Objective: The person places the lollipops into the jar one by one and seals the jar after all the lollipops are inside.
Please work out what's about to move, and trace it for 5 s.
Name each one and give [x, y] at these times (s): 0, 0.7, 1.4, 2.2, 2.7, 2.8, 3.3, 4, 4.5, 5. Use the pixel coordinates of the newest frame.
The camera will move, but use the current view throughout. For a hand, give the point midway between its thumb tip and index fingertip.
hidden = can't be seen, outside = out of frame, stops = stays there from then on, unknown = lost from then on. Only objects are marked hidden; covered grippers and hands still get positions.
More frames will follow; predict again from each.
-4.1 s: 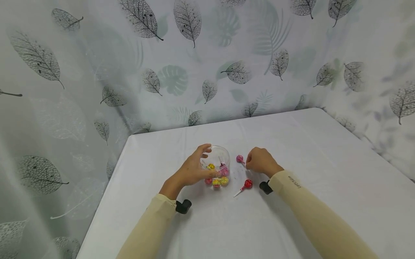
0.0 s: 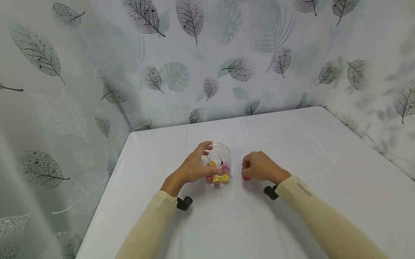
red lollipop: [246, 177] [242, 152] [224, 151] hidden hidden hidden hidden hidden hidden hidden
translucent round jar lid: hidden hidden hidden [173, 181] [177, 178] [182, 168] [208, 148] [219, 153] [215, 154] [213, 155]
left hand: [218, 157] [219, 156] [219, 156] [184, 182] [189, 179] [192, 169] [211, 147] [226, 153] [214, 156] [215, 160]
right hand: [247, 173] [247, 150] [230, 147] [222, 147] [220, 154] [220, 154] [222, 155] [229, 154] [217, 151] [212, 156]

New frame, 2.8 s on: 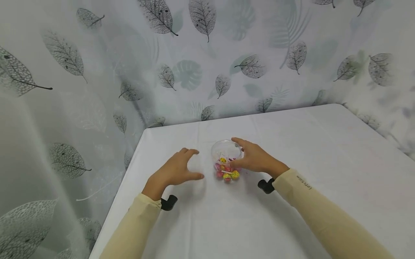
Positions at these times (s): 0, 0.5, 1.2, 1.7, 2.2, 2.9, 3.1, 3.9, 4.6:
translucent round jar lid: [193, 164] [219, 145] [230, 150] [226, 151] stops
left hand: [203, 165] [221, 144] [236, 150] [225, 153] [225, 157] stops
right hand: [231, 151] [233, 152] [239, 151] [227, 148] [223, 152] [221, 152] [222, 152] [222, 154] [221, 156]

